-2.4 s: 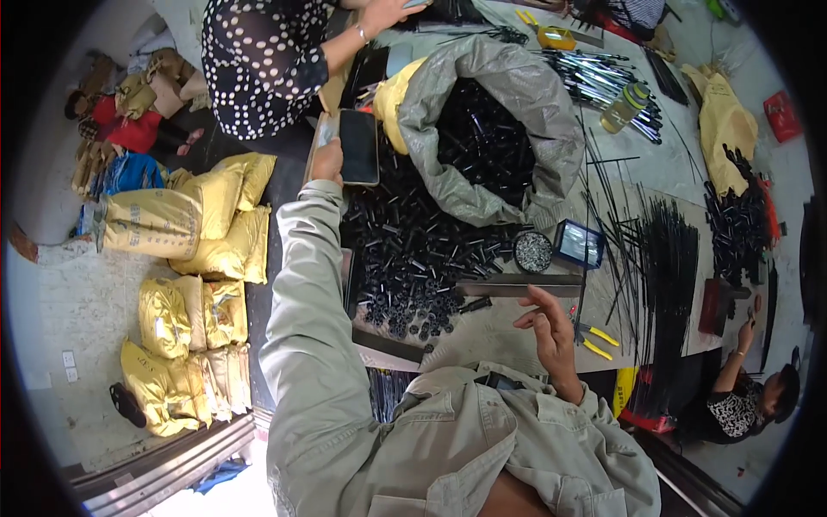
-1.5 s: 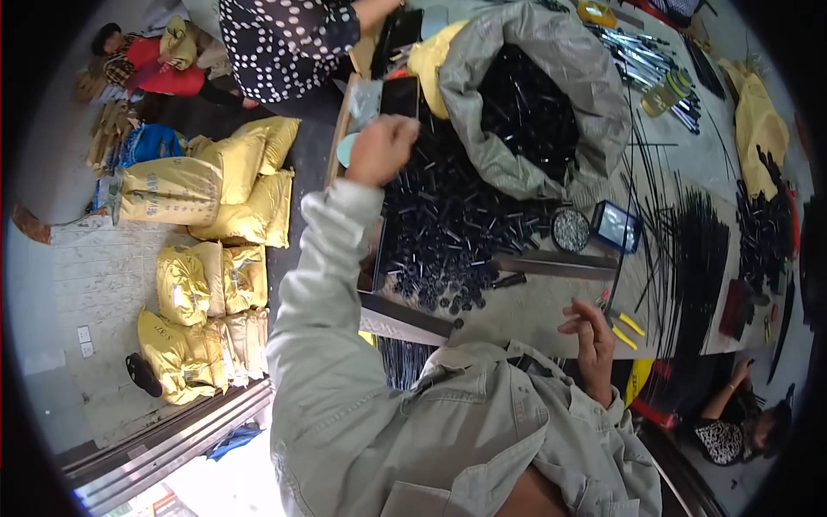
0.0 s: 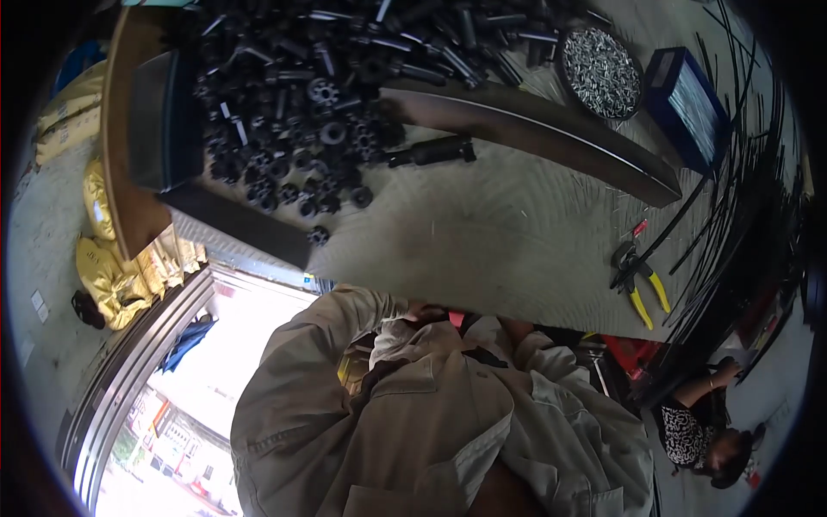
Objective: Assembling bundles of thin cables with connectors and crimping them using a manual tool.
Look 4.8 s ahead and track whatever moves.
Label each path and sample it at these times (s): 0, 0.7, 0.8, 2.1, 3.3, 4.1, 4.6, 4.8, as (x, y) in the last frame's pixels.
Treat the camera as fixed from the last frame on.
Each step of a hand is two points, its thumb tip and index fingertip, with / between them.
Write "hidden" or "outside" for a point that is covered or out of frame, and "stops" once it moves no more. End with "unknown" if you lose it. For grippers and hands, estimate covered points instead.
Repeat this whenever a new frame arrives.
bundle of thin black rods: hidden hidden hidden (631, 351) (345, 417) (678, 360) (604, 480) (582, 468)
left hand: (439, 310)/(448, 298) (442, 286)/(446, 280) (439, 280)/(442, 274) (592, 415)/(609, 384) (346, 424)/(375, 401) (731, 395)/(746, 338) outside/(734, 468) outside/(703, 466)
right hand: (489, 297)/(500, 281) (507, 260)/(522, 245) (508, 261)/(524, 249) (596, 368)/(596, 359) (713, 228)/(732, 231) (759, 340)/(751, 322) (696, 301)/(702, 297) (696, 272)/(697, 272)

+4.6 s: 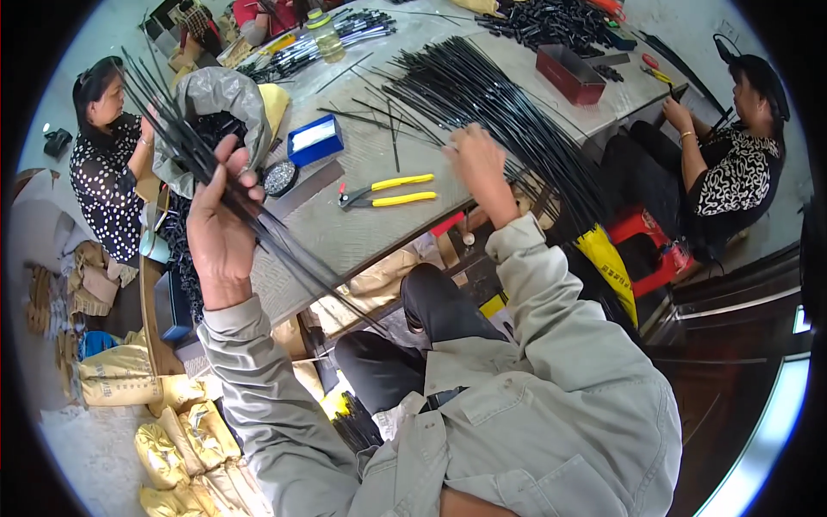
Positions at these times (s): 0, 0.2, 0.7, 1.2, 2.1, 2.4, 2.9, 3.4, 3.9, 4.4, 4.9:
bundle of thin black rods: (246, 209) (261, 227) (264, 195) (264, 212) (283, 204) (271, 207) (243, 240) (261, 238) (238, 312) (285, 275) (315, 285)
left hand: (222, 151)/(245, 136) (236, 175)/(257, 151) (259, 176)/(274, 152) (244, 189)/(261, 157) (259, 187)/(290, 160) (258, 191)/(280, 166) (240, 219)/(242, 191) (254, 214)/(254, 178) (224, 275)/(225, 257) (275, 232)/(275, 210) (302, 300)/(286, 250)
right hand: (446, 154)/(451, 148) (462, 154)/(468, 152) (362, 149)/(363, 155) (332, 250)/(338, 246) (307, 226)/(308, 224) (305, 227)/(304, 229) (386, 60)/(388, 72) (336, 233)/(336, 227) (284, 355)/(282, 361) (316, 333)/(311, 336) (354, 328)/(348, 328)

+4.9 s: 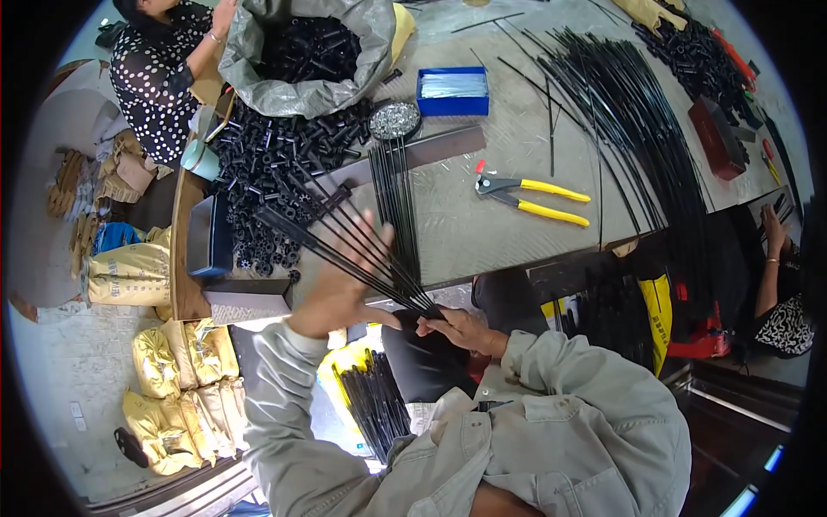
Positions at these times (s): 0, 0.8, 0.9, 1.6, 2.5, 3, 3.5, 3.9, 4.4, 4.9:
bundle of thin black rods: (403, 265) (411, 254) (408, 256) (412, 271) (407, 268) (407, 269) (407, 270) (411, 275) (410, 273) (412, 281)
left hand: (389, 286)/(388, 222) (423, 290)/(422, 232) (423, 291)/(419, 233) (424, 283)/(417, 226) (395, 268)/(413, 231) unknown
right hand: (430, 321)/(421, 316) (598, 237)/(604, 227) (579, 221)/(584, 210) (457, 72)/(456, 70) (413, 136)/(410, 138) (410, 135)/(409, 137) (407, 134)/(406, 132) (426, 133)/(426, 133) (421, 98)/(414, 94) (458, 73)/(456, 72)

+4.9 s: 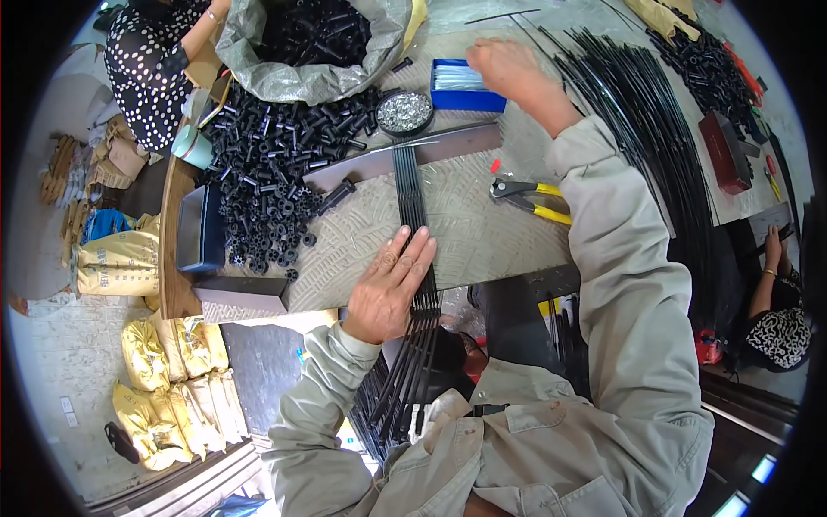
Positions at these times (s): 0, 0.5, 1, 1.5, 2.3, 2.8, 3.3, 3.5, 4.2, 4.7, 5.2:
bundle of thin black rods: (423, 284) (423, 287) (426, 287) hidden hidden (427, 276) (428, 266) (417, 280) (419, 341) (417, 333) (410, 345)
thin silver wire: (468, 62) (414, 140) (407, 140) (405, 139) (395, 141) (388, 136) hidden hidden hidden hidden hidden
thin silver wire: hidden hidden hidden hidden hidden (456, 75) (468, 59) (468, 79) (450, 327) (451, 350) (411, 363)
right hand: (479, 66)/(476, 65) (453, 129)/(441, 129) (448, 133)/(431, 131) (445, 132)/(433, 129) (426, 129)/(422, 124) (472, 77)/(473, 77) (475, 53)/(474, 55) (512, 159)/(495, 145) (509, 320)/(468, 333) (503, 333)/(486, 348) (463, 351)/(439, 358)

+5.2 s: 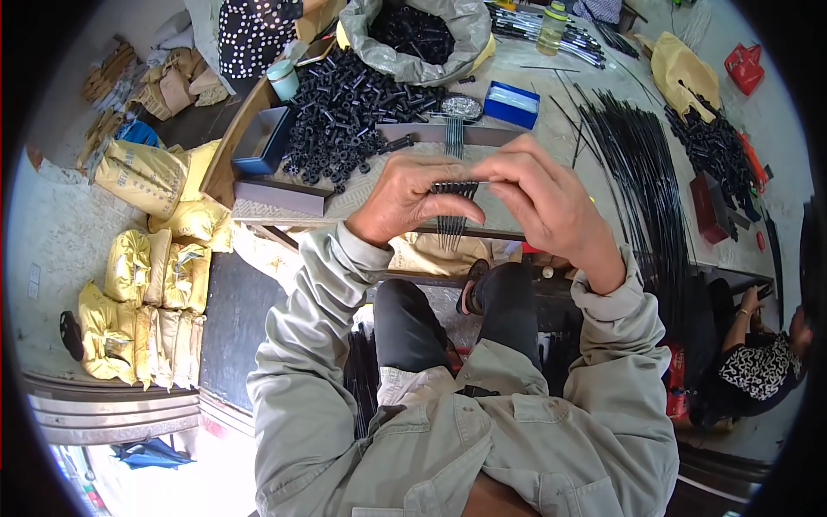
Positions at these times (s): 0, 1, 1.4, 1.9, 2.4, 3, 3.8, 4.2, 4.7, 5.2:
bundle of thin black rods: (452, 200) (466, 235) (468, 257) (449, 279) (435, 291) (437, 328) (438, 328) (438, 327) (433, 336) (447, 364)
long black plastic sleeve connector: (401, 142) (401, 142) (401, 142) (401, 142) (401, 142) (401, 142) (390, 150) (418, 126) (439, 150) (467, 183)
short black plastic connector: hidden hidden hidden hidden hidden hidden hidden hidden (404, 107) (438, 197)
thin silver wire: hidden hidden hidden hidden hidden (438, 313) (430, 281) stops
thin silver wire: (463, 182) hidden hidden hidden hidden (455, 307) (440, 269) (445, 268) (437, 272) (460, 281)
left hand: (475, 223)/(482, 179) (463, 246)/(473, 198) (461, 248)/(482, 212) (408, 267)/(374, 233) (445, 325)/(446, 322) (446, 339)/(451, 337) (437, 280)/(449, 283) (443, 281)/(452, 287) (439, 283)/(448, 288) (457, 287)/(466, 290)
right hand: (494, 191)/(487, 166) (502, 262)/(501, 253) (543, 348)/(536, 341) (614, 420)/(603, 409) (451, 372)/(441, 374) (448, 366)/(443, 363) (399, 150)/(394, 144) (411, 134)/(409, 126) (403, 115)/(412, 110) (441, 200)/(428, 187)

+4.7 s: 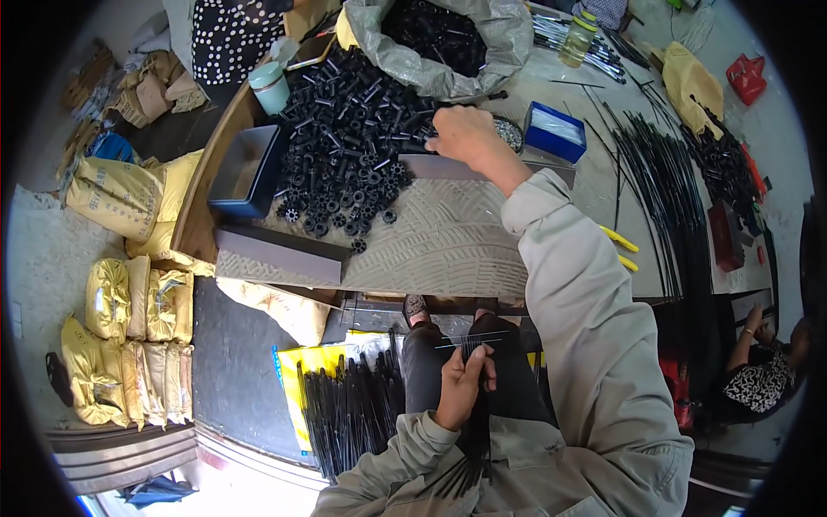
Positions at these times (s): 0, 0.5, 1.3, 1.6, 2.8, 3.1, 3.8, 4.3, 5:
bundle of thin black rods: (477, 407) (497, 438) (528, 463) (525, 464) stops
long black plastic sleeve connector: (493, 199) (536, 250) (580, 328) (595, 336) (565, 337) (547, 341) (539, 346) (534, 342) (541, 350)
short black plastic connector: (433, 129) (501, 268) (548, 357) (559, 354) (545, 368) (529, 376) (524, 380) (518, 377) (527, 387)
thin silver wire: (468, 344) (479, 355) (500, 375) (493, 376) (487, 370) (482, 371) stops
thin silver wire: (478, 335) (508, 349) (558, 371) (554, 377) (551, 382) (554, 381) (553, 388) (549, 375) (555, 377)
left hand: (482, 349)/(490, 352) (508, 359)/(514, 360) (525, 386)/(537, 382) (518, 389)/(527, 384) (524, 393)/(519, 390) (523, 400)/(515, 387) (526, 411)/(514, 386) (522, 397)/(509, 379) (525, 398)/(514, 384)
right hand: (432, 140)/(443, 134) (506, 273)/(489, 254) (555, 349)/(543, 338) (566, 348)/(556, 336) (541, 364)/(537, 350) (525, 368)/(528, 358) (513, 371)/(530, 362) (503, 366)/(529, 356) (509, 377)/(544, 358)

